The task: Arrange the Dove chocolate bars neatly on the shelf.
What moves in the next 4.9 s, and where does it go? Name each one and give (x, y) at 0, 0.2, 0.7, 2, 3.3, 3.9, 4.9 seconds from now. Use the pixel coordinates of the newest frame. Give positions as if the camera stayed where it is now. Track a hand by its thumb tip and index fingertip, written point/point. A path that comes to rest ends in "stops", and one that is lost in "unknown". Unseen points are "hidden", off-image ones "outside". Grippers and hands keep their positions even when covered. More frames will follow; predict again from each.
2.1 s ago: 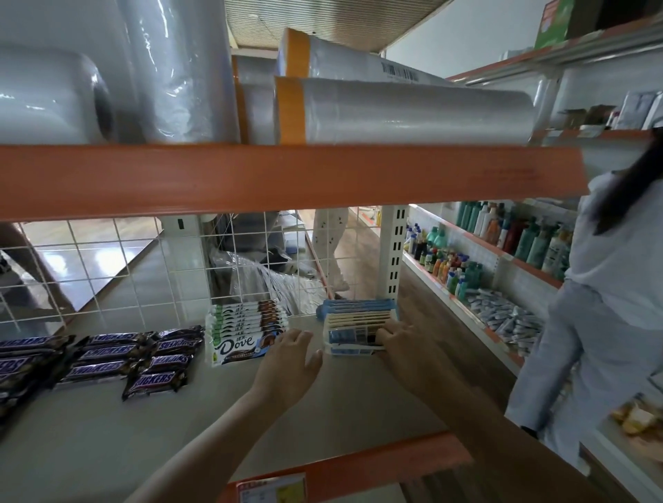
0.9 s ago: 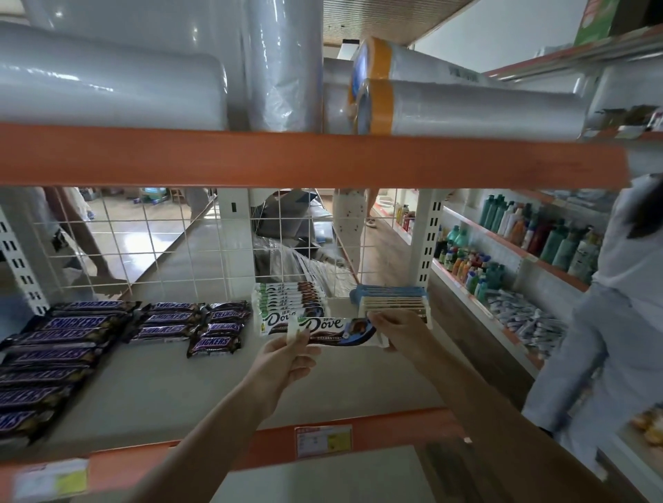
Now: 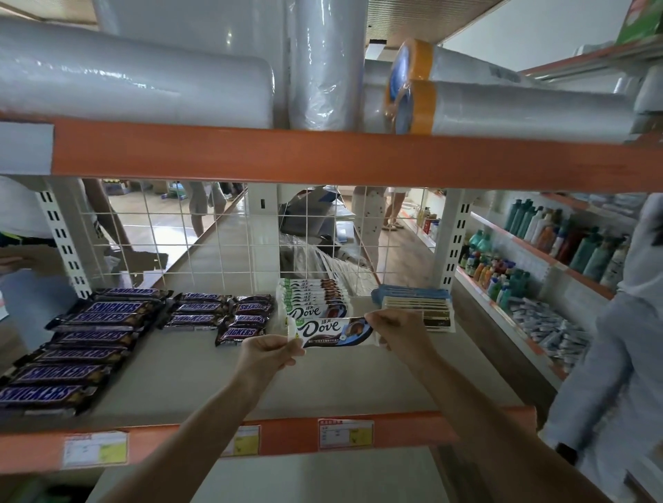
white and blue Dove chocolate bar: (334, 332) (332, 332) (320, 338) (317, 317) stops
left hand: (302, 340)/(302, 345) (300, 340)/(300, 344) (289, 337)/(276, 354) (287, 311)/(281, 320) (408, 339)/(399, 317) (398, 333)/(389, 316) (378, 329)/(365, 314)
right hand: (367, 314)/(365, 317) (360, 319)/(364, 322) (346, 332)/(352, 331) (341, 311)/(346, 298) (440, 340)/(449, 310) (432, 328)/(433, 304) (429, 344)/(430, 327)

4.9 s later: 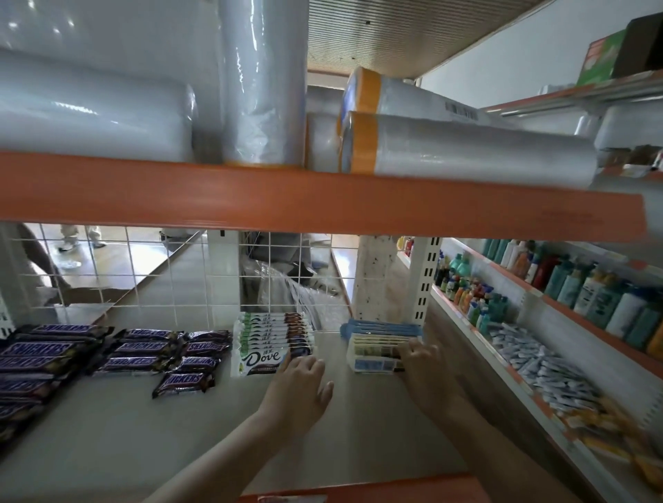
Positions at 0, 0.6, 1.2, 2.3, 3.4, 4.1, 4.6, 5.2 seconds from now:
white and blue Dove chocolate bar: (381, 362) (355, 359) (316, 385) (273, 387) (277, 368) (274, 363) stops
left hand: (338, 377)/(328, 356) (319, 355)/(329, 378) (278, 387)/(276, 401) (237, 400)/(231, 399) (244, 367)/(237, 373) (242, 354)/(230, 362) (329, 360)/(323, 353) (378, 373)/(370, 346)
right hand: (399, 388)/(400, 368) (388, 363)/(382, 353) (370, 354)/(362, 350) (310, 371)/(317, 378) (305, 366)/(312, 360) (307, 357)/(315, 346) (356, 365)/(357, 345) (417, 380)/(421, 357)

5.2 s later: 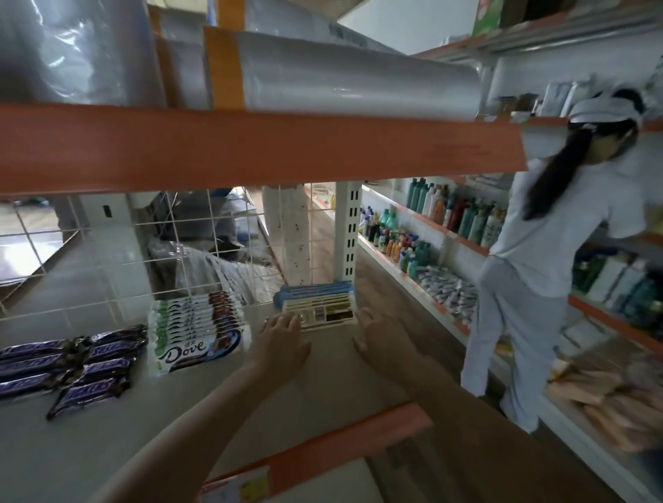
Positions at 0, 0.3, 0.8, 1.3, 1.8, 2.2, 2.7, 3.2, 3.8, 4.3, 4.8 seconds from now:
yellow Dove chocolate bar: (322, 315) (322, 315) (322, 315) (312, 309) (265, 337) (238, 362) (208, 379) (187, 395) (183, 378) (182, 357) (179, 358)
left hand: (313, 334)/(303, 309) (304, 331)/(296, 307) (290, 328)/(282, 303) (274, 315)/(276, 331) (244, 345)/(251, 355) (206, 370)/(212, 385) (182, 389)/(184, 397) (171, 399)/(164, 425) (164, 380)/(159, 386) (166, 359)/(163, 367) (165, 356)/(158, 374)
right hand: (350, 333)/(352, 311) (333, 319)/(330, 303) (327, 315)/(332, 298) (342, 322)/(337, 313) (303, 334)/(296, 316) (301, 297)/(293, 317) (255, 335)/(256, 345) (235, 361)/(247, 358) (236, 360)/(244, 351) (232, 344)/(243, 331) (237, 340)/(246, 328)

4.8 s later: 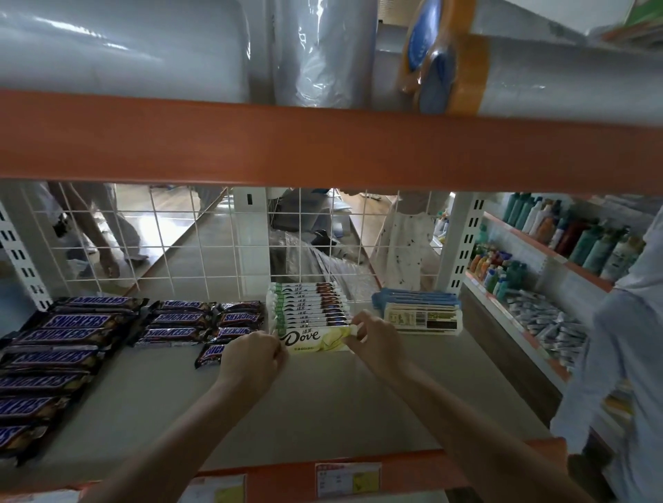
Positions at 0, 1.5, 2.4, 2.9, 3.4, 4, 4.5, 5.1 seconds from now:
yellow Dove chocolate bar: (423, 319) (423, 319) (423, 319) (420, 326) (385, 321) (337, 342) (333, 338) (324, 346)
left hand: (286, 335)/(276, 348) (411, 341)/(399, 315) (392, 333)/(374, 332) (386, 333)/(371, 326) (349, 319)/(352, 319) (305, 345)/(305, 343) (285, 327)/(313, 357) (278, 337)/(291, 359)
right hand: (345, 333)/(352, 323) (447, 349)/(451, 331) (432, 321)/(436, 306) (436, 325)/(433, 323) (407, 312)/(400, 314) (371, 343)/(368, 338) (383, 339)/(376, 331) (392, 327)/(386, 306)

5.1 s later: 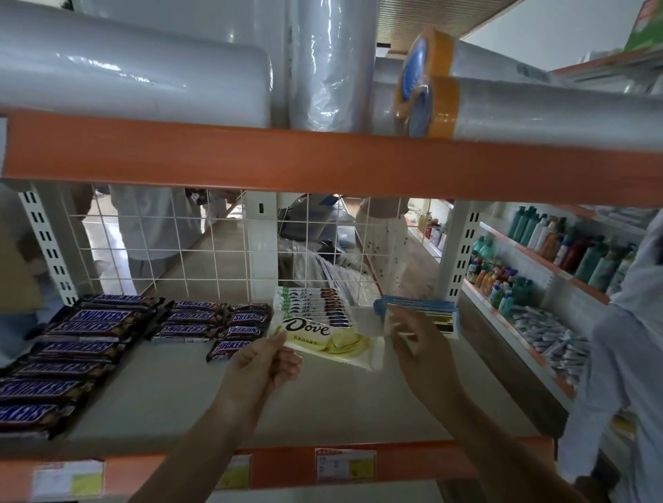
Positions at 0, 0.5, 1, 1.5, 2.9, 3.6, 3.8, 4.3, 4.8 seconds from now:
yellow Dove chocolate bar: (326, 339) (326, 345) (322, 356) (316, 364) (324, 343) stops
left hand: (285, 331)/(296, 350) (290, 348)/(303, 369) (286, 372)/(286, 381) (280, 366)/(268, 385) (288, 333)/(277, 334) (408, 350)/(390, 317) (410, 352)/(391, 321) (408, 339)/(392, 310) (406, 326)/(391, 302)
right hand: (389, 327)/(385, 307) (362, 336)/(359, 342) (358, 347)/(362, 351) (348, 363)/(354, 364) (361, 332)/(367, 338) (427, 354)/(432, 334) (441, 353)/(449, 330) (437, 333)/(441, 310) (432, 324)/(435, 312)

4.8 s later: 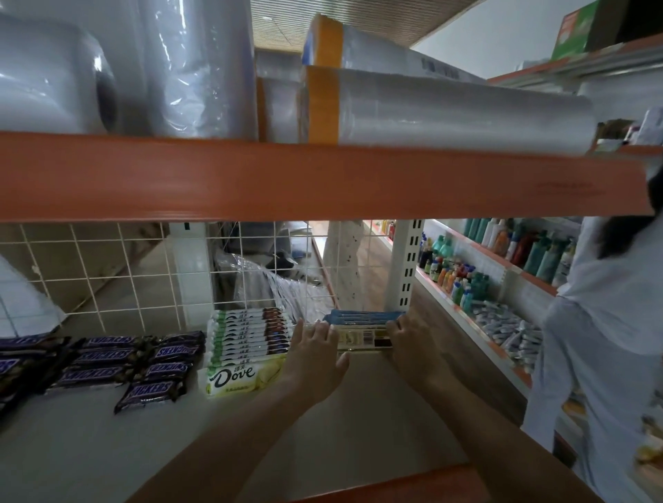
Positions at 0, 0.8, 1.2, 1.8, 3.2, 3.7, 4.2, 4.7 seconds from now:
yellow Dove chocolate bar: (364, 337) (351, 326) (319, 345) (266, 366) (256, 376) (254, 403) (253, 408) (254, 383)
left hand: (349, 346)/(335, 320) (315, 323)/(304, 310) (283, 339)/(287, 339) (233, 370)/(233, 370) (221, 381)/(226, 389) (217, 417)/(208, 431) (213, 415)/(190, 440) (213, 388)/(209, 397)
right hand: (381, 339)/(384, 325) (368, 326)/(368, 327) (334, 343)/(336, 352) (319, 355)/(315, 360) (299, 353)/(297, 358) (294, 381)/(300, 381) (288, 401)/(293, 392) (285, 381)/(293, 370)

